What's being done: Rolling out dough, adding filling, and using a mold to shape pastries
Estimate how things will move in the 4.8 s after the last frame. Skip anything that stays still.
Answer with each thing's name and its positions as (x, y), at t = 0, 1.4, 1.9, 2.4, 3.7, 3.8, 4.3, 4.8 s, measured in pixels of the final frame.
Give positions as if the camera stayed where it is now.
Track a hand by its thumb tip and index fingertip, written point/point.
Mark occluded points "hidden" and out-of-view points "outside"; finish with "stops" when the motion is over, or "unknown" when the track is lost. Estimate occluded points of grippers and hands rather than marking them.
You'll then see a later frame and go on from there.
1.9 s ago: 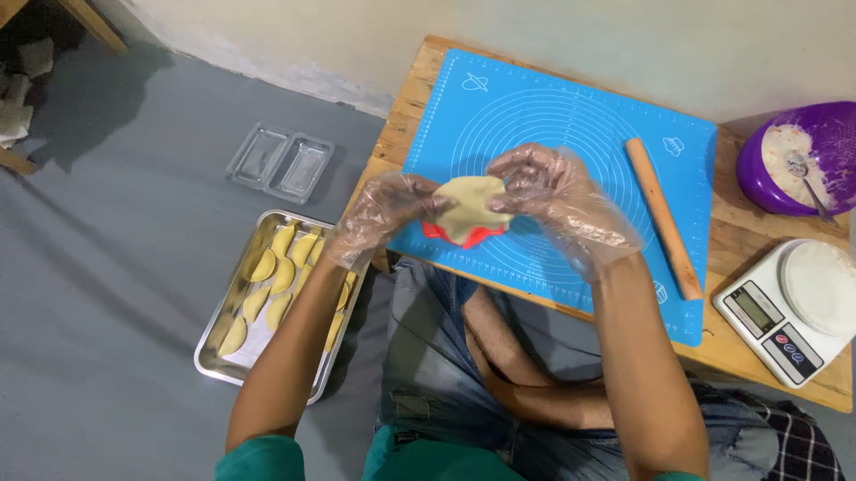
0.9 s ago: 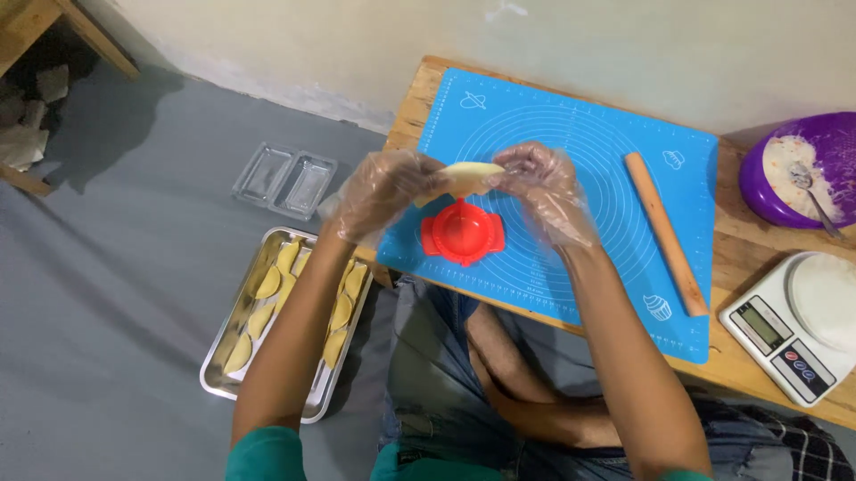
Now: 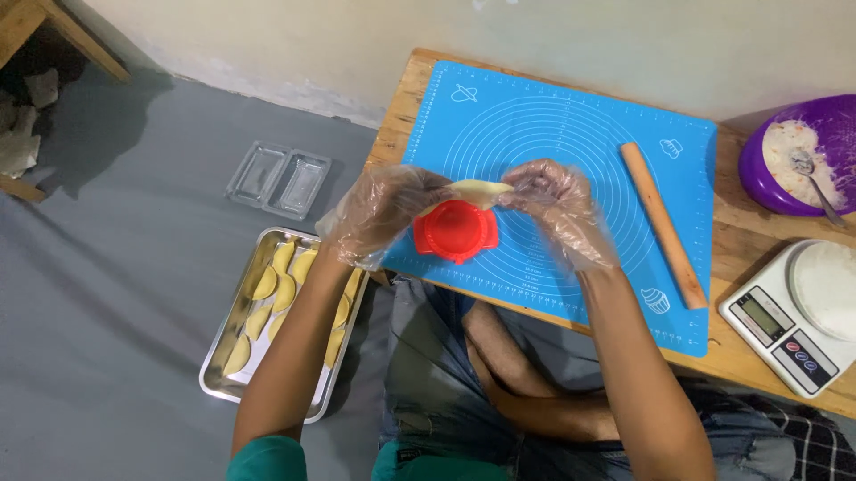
flat dough wrapper: (473, 194) (455, 228) (454, 229) (456, 227) (552, 244) (569, 249) (609, 286) (641, 273)
red plastic pastry mold: (455, 230) (455, 230) (455, 230) (456, 226) (549, 247) (566, 253) (606, 290) (620, 276)
left hand: (446, 188)/(455, 190) (441, 263)/(448, 256) (425, 273)/(433, 261) (417, 255)/(419, 252) (508, 206)/(506, 222) (527, 205)/(537, 226) (565, 240)/(586, 270) (590, 231)/(578, 269)
right hand: (491, 200)/(505, 176) (496, 260)/(497, 265) (513, 269)/(505, 264) (491, 210)/(491, 225) (600, 258)/(602, 252) (612, 271)/(616, 266) (652, 319)/(659, 308) (619, 308)/(664, 254)

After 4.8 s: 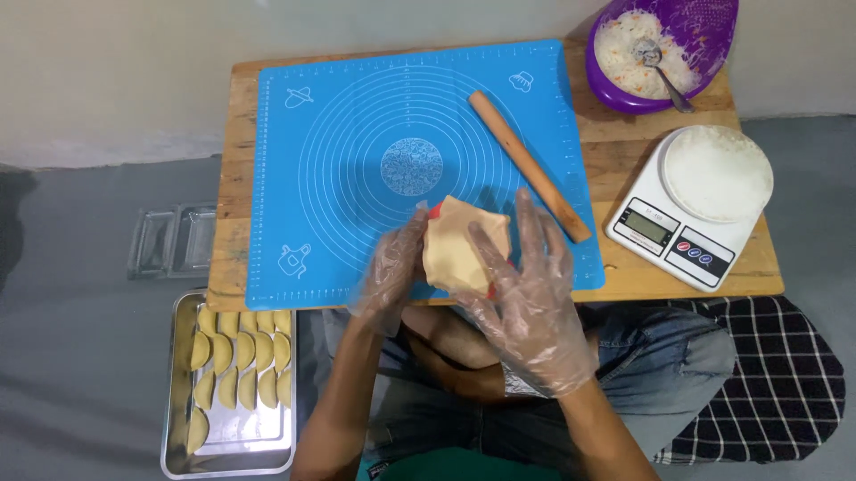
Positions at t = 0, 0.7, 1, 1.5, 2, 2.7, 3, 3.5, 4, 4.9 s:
flat dough wrapper: (465, 247) (453, 246) (450, 244) (448, 244) (446, 243) (447, 242) (451, 234) (447, 210) stops
red plastic pastry mold: (464, 250) (457, 247) (456, 247) (454, 248) (454, 245) (455, 246) (457, 238) (446, 210) stops
left hand: (425, 212)/(429, 255) (423, 214)/(413, 251) (417, 219)/(431, 249) (418, 220)/(431, 249) (417, 221)/(431, 250) (412, 223)/(425, 248) (406, 220)/(421, 245) (412, 245)/(406, 220) (400, 222)/(413, 210) (396, 220)/(419, 207)
right hand: (454, 292)/(469, 225) (456, 274)/(453, 225) (443, 281)/(438, 235) (446, 288)/(437, 245) (438, 295)/(427, 263) (451, 290)/(440, 270) (465, 269)/(476, 237) (421, 276)/(453, 234) (444, 254)/(478, 202) (443, 238)/(455, 195)

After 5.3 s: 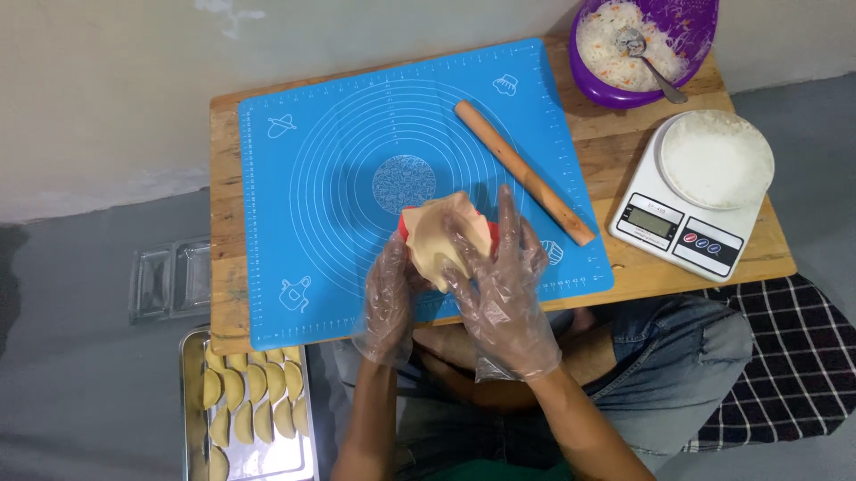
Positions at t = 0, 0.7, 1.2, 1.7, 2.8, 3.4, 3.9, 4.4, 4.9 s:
left hand: (389, 237)/(412, 230) (388, 232)/(413, 227) (389, 237)/(415, 225) (394, 251)/(407, 235) (401, 245)/(423, 243) (390, 248)/(413, 244) (397, 243)/(425, 242) (402, 243)/(427, 240) (398, 244)/(425, 249)
right hand: (444, 266)/(450, 223) (446, 265)/(448, 219) (447, 271)/(454, 220) (448, 276)/(462, 226) (481, 218)/(488, 218) (491, 198)/(496, 198) (505, 198)/(502, 197) (485, 264)/(475, 227) (476, 263)/(464, 221)

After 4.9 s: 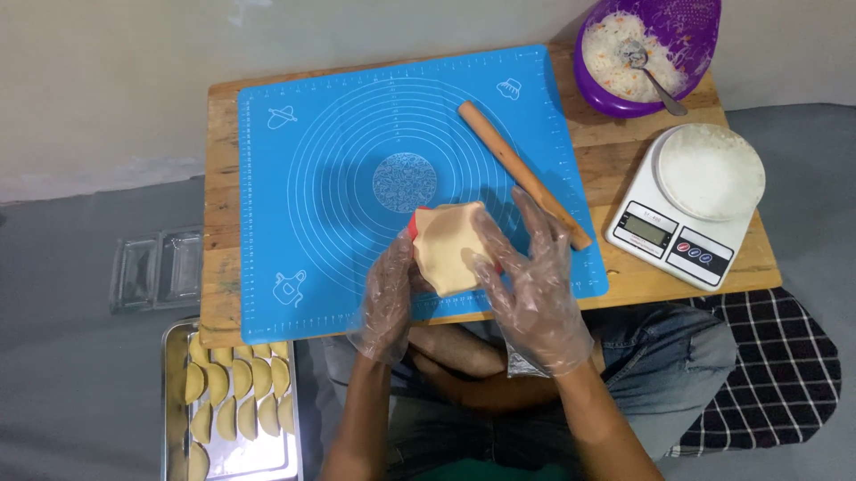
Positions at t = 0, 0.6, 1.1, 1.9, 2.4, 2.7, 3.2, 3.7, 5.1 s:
flat dough wrapper: (451, 247) (452, 244) (450, 243) (452, 244) (451, 257) (447, 286) (437, 302) stops
red plastic pastry mold: (453, 244) (455, 242) (453, 240) (454, 241) (455, 257) (454, 287) (449, 303) stops
left hand: (399, 240)/(426, 246) (391, 238)/(416, 240) (397, 240)/(425, 244) (395, 245)/(422, 248) (401, 242)/(413, 269) (415, 246)/(420, 270) (418, 248)/(430, 277) (416, 248)/(431, 278) (414, 261)/(432, 282)
right hand: (480, 262)/(471, 219) (468, 278)/(467, 234) (479, 270)/(482, 234) (496, 261)/(507, 232) (489, 288)/(475, 274) (478, 319)/(443, 320) (466, 306)/(443, 250) (456, 307)/(419, 300) (461, 306)/(428, 286)

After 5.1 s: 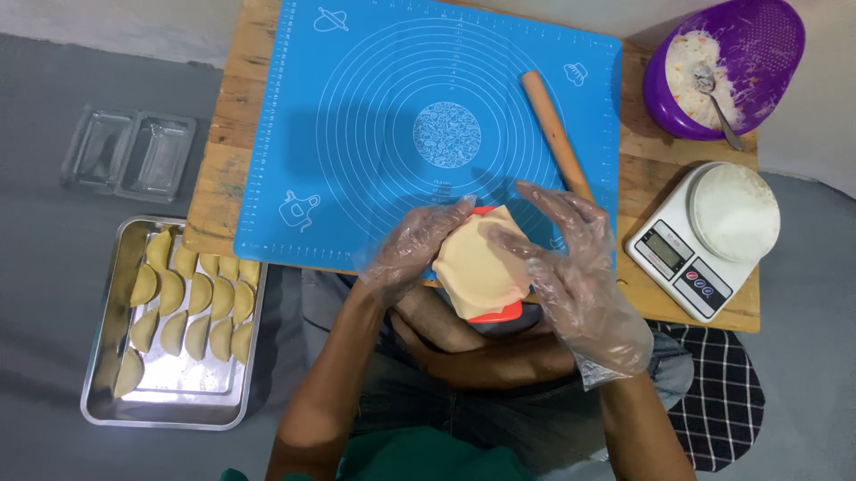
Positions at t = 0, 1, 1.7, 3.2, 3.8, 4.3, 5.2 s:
flat dough wrapper: (483, 262) (508, 218) (630, 100) (647, 26) (652, 29) (664, 59) (655, 97)
red plastic pastry mold: (486, 266) (510, 221) (631, 103) (649, 27) (653, 32) (665, 61) (658, 99)
metal spoon: hidden hidden (772, 79) (782, 72) (842, 49) (819, 58) (768, 63)
left hand: (463, 214)/(474, 242) (478, 181)/(479, 201) (592, 64)/(587, 64) outside/(601, 11) outside/(606, 15) (636, 1)/(627, 32) (647, 23)/(631, 57)
right hand: (528, 270)/(488, 242) (759, 256)/outside (809, 103)/(802, 108) outside/(830, 60) outside outside outside

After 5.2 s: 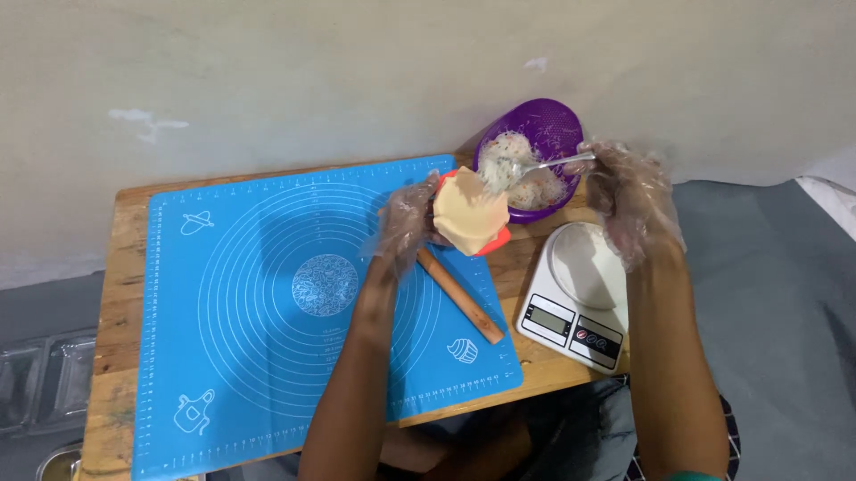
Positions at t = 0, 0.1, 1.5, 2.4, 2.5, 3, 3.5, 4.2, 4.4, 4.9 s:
flat dough wrapper: (469, 212) (470, 211) (469, 232) stops
red plastic pastry mold: (472, 214) (473, 212) (470, 234) stops
metal spoon: (538, 166) (537, 169) (507, 213) (514, 210) (514, 209) (519, 232) (519, 237) (508, 255) (508, 255) (513, 250)
left hand: (432, 169)/(441, 186) (434, 169)/(442, 187) (447, 184)/(448, 205) (451, 185)/(450, 207) (451, 186)/(451, 202) (453, 187)/(450, 213) (452, 187)/(434, 217) (451, 188)/(446, 209) stops
right hand: (599, 145)/(591, 145) (593, 149)/(588, 152) (581, 203)/(583, 203) (587, 210)/(583, 210) (586, 211)/(580, 206) (602, 229)/(594, 224) (597, 236)/(588, 240) (584, 248)/(567, 259) (573, 249)/(559, 258) (580, 247)/(565, 254)

